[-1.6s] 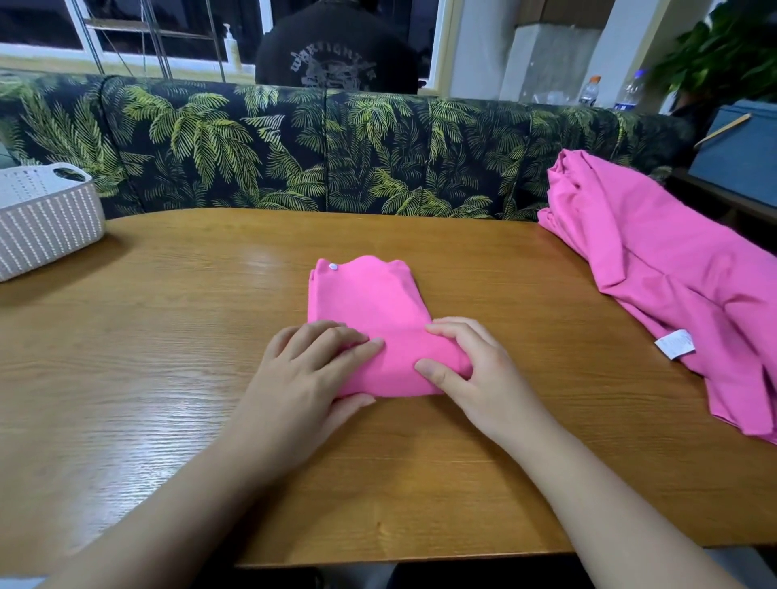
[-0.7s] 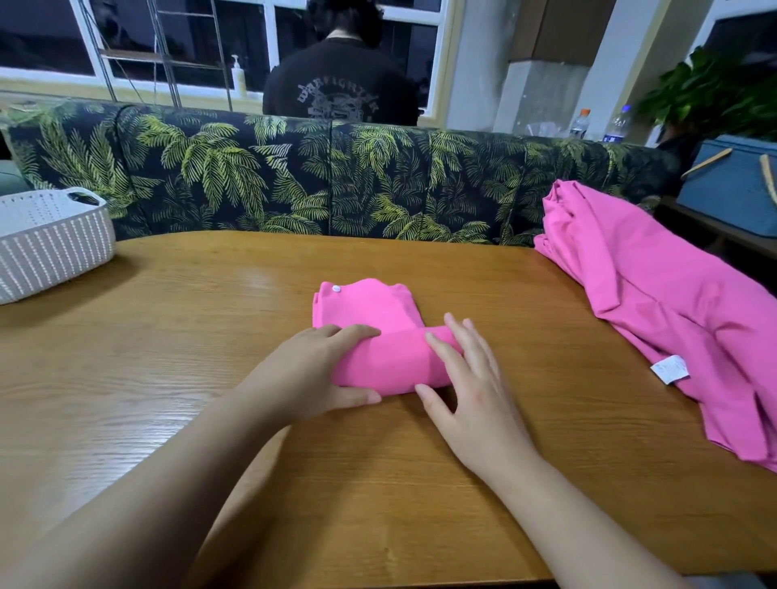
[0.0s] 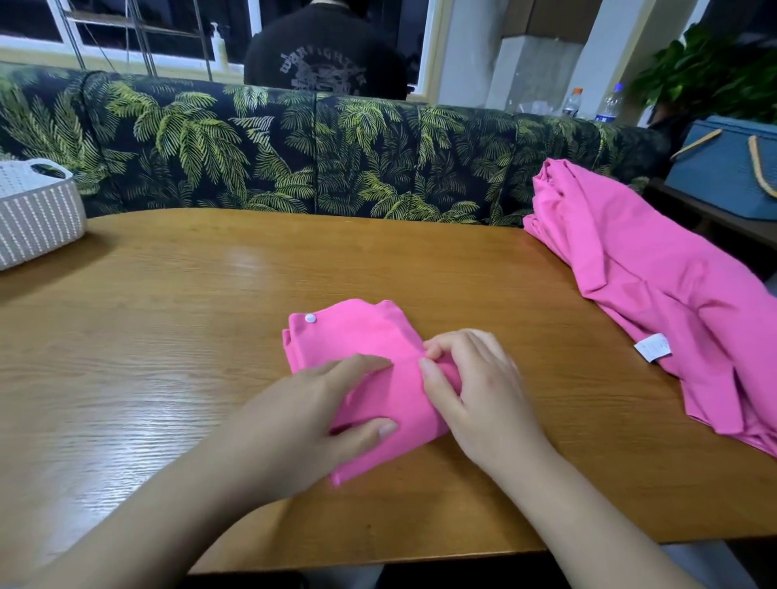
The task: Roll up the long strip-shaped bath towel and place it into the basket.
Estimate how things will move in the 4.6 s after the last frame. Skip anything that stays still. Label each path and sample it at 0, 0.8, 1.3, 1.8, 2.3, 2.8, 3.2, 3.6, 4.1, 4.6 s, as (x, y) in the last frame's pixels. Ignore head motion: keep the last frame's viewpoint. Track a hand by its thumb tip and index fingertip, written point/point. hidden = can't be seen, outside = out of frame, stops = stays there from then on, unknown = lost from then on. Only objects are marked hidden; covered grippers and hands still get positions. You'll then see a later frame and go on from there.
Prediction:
pink bath towel: (374, 389) (368, 346) (369, 336) (415, 377) (455, 384) (456, 384) (450, 381) (445, 383) stops
left hand: (402, 440)/(406, 360) (359, 359)/(351, 327) (357, 377)/(348, 307) (388, 363)/(381, 362) (427, 405)/(452, 370) (384, 370)/(385, 355) (405, 364)/(396, 377) (414, 369)/(400, 362) (364, 353)/(355, 358) (386, 354)/(398, 320)
right hand: (424, 356)/(423, 357) (391, 357)/(381, 317) (399, 335)/(393, 299) (430, 337)/(416, 309) (451, 338)/(441, 318) (437, 365)/(460, 317) (419, 368)/(446, 315) (414, 380)/(442, 321) (408, 386)/(449, 322) (422, 344)/(437, 335)

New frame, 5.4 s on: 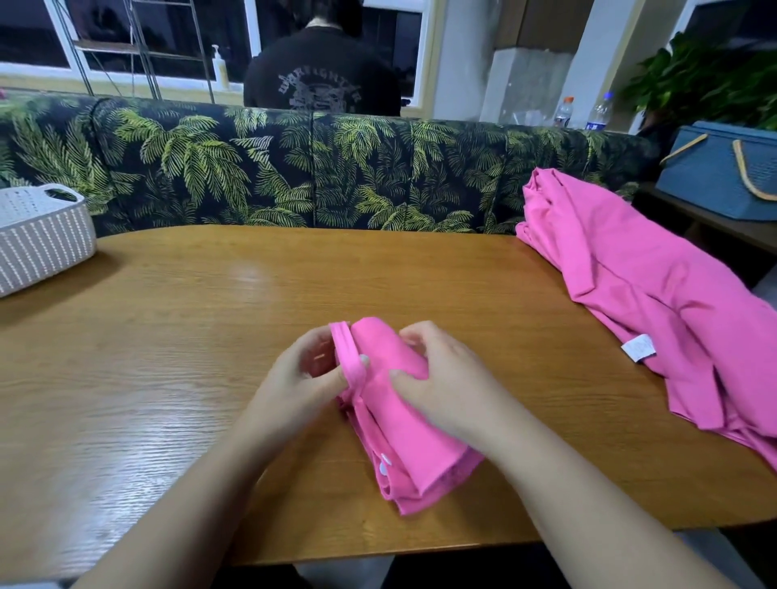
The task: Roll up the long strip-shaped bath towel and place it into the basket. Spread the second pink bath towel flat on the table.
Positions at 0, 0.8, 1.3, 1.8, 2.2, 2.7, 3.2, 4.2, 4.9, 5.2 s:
pink bath towel: (403, 415) (380, 420) (357, 440) (343, 372) (293, 359) (288, 385) (129, 374) outside outside outside
left hand: (363, 364)/(364, 334) (367, 389)/(397, 305) unknown
right hand: (388, 365)/(389, 325) (346, 462)/(350, 363) (357, 478)/(372, 386) (313, 402)/(363, 298) (287, 394)/(329, 314) (300, 445)/(317, 361) (173, 444)/(195, 372) (134, 361)/(127, 345) (185, 350)/(185, 329) (217, 360)/(216, 335)

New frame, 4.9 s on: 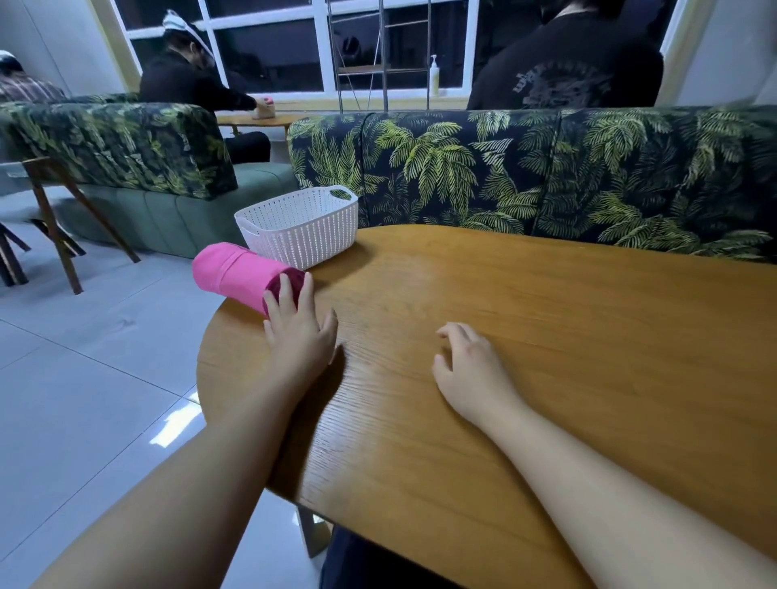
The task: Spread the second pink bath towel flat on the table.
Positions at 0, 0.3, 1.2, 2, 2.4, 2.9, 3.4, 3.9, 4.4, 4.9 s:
pink bath towel: (246, 277) (360, 330) stops
left hand: (328, 306)/(305, 271) (357, 317)/(334, 281) outside outside outside outside outside (706, 352)/(724, 379) (549, 355)/(559, 339) (605, 381)/(623, 358)
right hand: (438, 350)/(436, 328) (470, 367)/(466, 340) outside outside outside outside outside outside outside (706, 458)/(670, 415)

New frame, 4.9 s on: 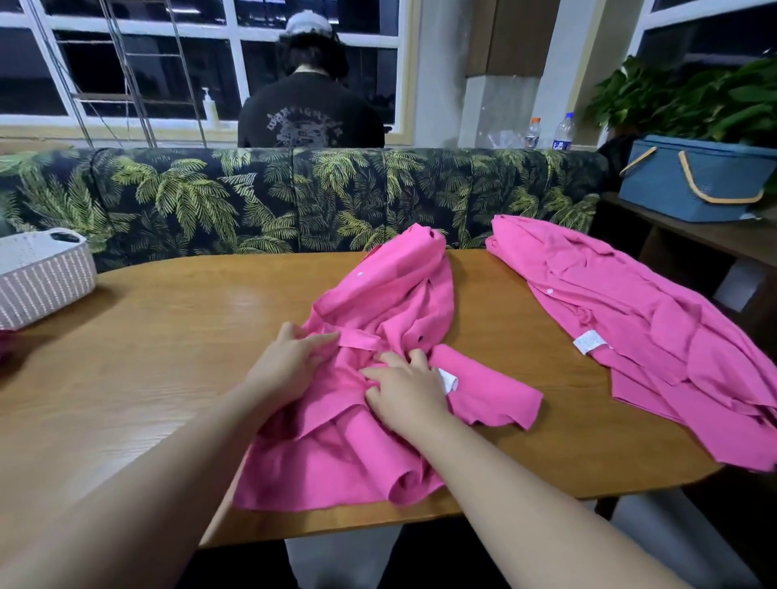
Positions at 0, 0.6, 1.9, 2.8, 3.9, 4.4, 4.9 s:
pink bath towel: (370, 364) (355, 367) (362, 379) (331, 344) (373, 298) (376, 320) (345, 337)
left hand: (319, 353)/(333, 332) (283, 355)/(260, 339) (353, 388)/(374, 382) (277, 323)/(295, 305) (346, 241)/(337, 232) (343, 276)/(347, 284) (245, 298)/(253, 291)
right hand: (371, 382)/(357, 363) (412, 367)/(411, 353) (423, 401)/(414, 364) (355, 298)/(376, 268) (351, 298)/(370, 279) (399, 281)/(395, 258) (406, 289)/(419, 275)

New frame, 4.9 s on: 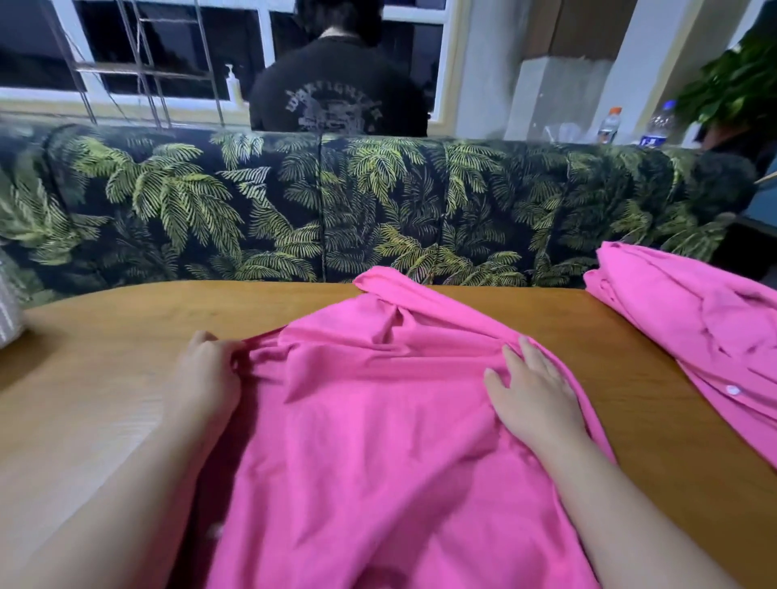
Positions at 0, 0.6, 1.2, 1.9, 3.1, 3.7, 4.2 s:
pink bath towel: (388, 437) (374, 411) (348, 386) (387, 376) (418, 376) stops
left hand: (238, 362)/(253, 348) (367, 291)/(359, 287) (396, 327)/(374, 298) (411, 316)/(377, 282) (448, 348)/(445, 309) (449, 348)/(443, 313) (450, 347)/(441, 315)
right hand: (488, 365)/(504, 337) (449, 376)/(463, 367) (398, 298)/(390, 282) (514, 303)/(506, 282) (544, 292)/(522, 297) (554, 283)/(571, 272) (538, 294)/(557, 280)

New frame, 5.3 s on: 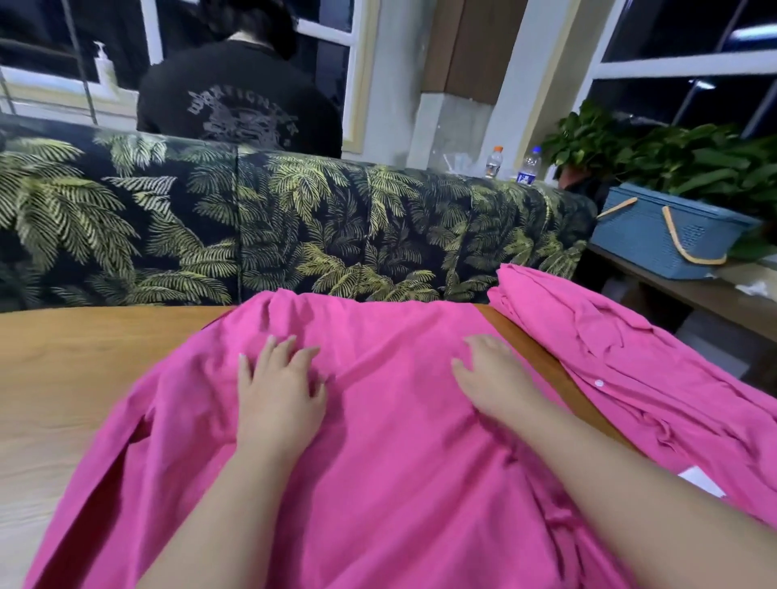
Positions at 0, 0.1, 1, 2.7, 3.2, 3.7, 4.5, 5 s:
pink bath towel: (352, 443) (343, 435) (353, 384) (255, 402) (270, 397) (242, 407) (314, 409) (308, 418)
left hand: (318, 374)/(316, 343) (306, 375)/(309, 338) (233, 315)/(257, 314) (59, 319)/(45, 315) (188, 325)/(179, 301) (92, 331)/(54, 311) (240, 343)/(214, 319) (184, 355)/(135, 320)
right hand: (456, 357)/(468, 344) (363, 328)/(374, 309) (258, 332)/(287, 307) (266, 328)/(287, 308) (222, 342)/(237, 314) (267, 331)/(288, 309) (396, 327)/(407, 311) (409, 327)/(424, 312)

